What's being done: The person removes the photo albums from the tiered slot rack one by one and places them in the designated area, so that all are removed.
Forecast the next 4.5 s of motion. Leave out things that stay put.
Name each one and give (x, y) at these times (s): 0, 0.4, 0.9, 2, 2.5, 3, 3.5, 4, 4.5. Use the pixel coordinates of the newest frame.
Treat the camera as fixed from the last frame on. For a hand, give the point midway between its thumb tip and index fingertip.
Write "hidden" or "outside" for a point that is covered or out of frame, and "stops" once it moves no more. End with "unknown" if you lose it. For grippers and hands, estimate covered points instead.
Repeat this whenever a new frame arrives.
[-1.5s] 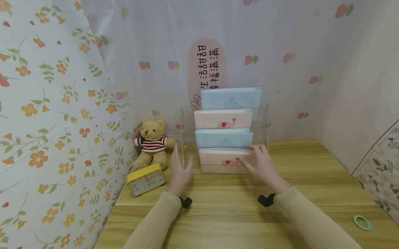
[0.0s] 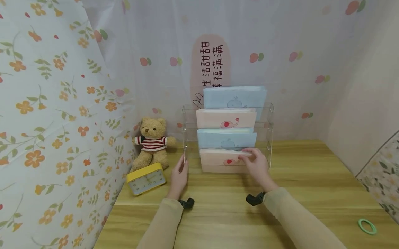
pink elephant photo album: (226, 161) (224, 152) (225, 178) (231, 204) (234, 215) (236, 225) stops
right hand: (243, 154) (245, 147) (243, 164) (244, 187) (245, 197) (247, 208) (247, 212) (247, 212) (248, 173)

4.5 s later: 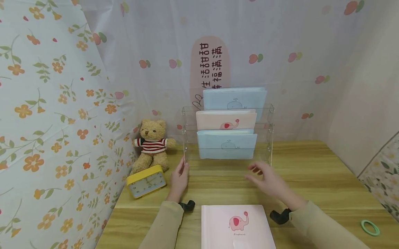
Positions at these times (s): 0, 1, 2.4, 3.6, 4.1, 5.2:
blue whale photo album: (227, 145) (226, 145) (224, 145) (229, 172) (233, 179) (234, 188)
right hand: (248, 174) (249, 132) (239, 135) (244, 161) (246, 167) (245, 173)

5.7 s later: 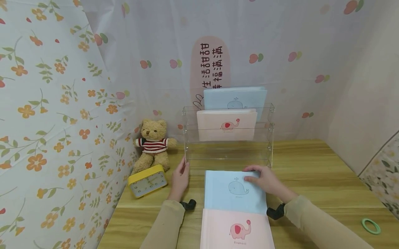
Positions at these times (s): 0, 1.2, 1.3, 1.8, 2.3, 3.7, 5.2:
pink elephant photo album: (227, 125) (227, 125) (227, 125) (227, 125) (227, 125) (227, 125) (231, 115)
right hand: (246, 176) (246, 181) (246, 181) (245, 182) (244, 170) (251, 109) (249, 106)

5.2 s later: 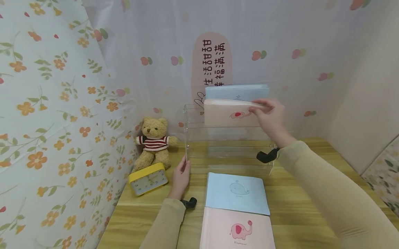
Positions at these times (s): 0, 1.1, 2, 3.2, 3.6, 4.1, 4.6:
pink elephant photo album: (233, 113) (324, 131) (300, 153) (290, 158) (290, 160) (288, 160) (282, 163)
right hand: (252, 105) (357, 130) (320, 148) (311, 154) (309, 159) (305, 164) (295, 141)

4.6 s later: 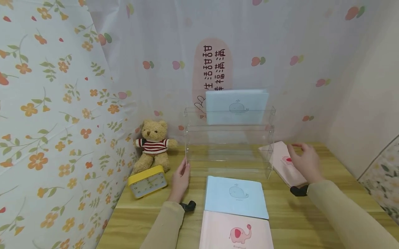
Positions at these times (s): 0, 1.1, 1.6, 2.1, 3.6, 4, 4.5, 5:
blue whale photo album: (236, 107) (236, 107) (235, 109) (234, 106) (278, 167) (291, 184) (303, 191) (307, 200)
right hand: (293, 145) (253, 89) (246, 95) (246, 93) (298, 158) (309, 173) (321, 182) (321, 186)

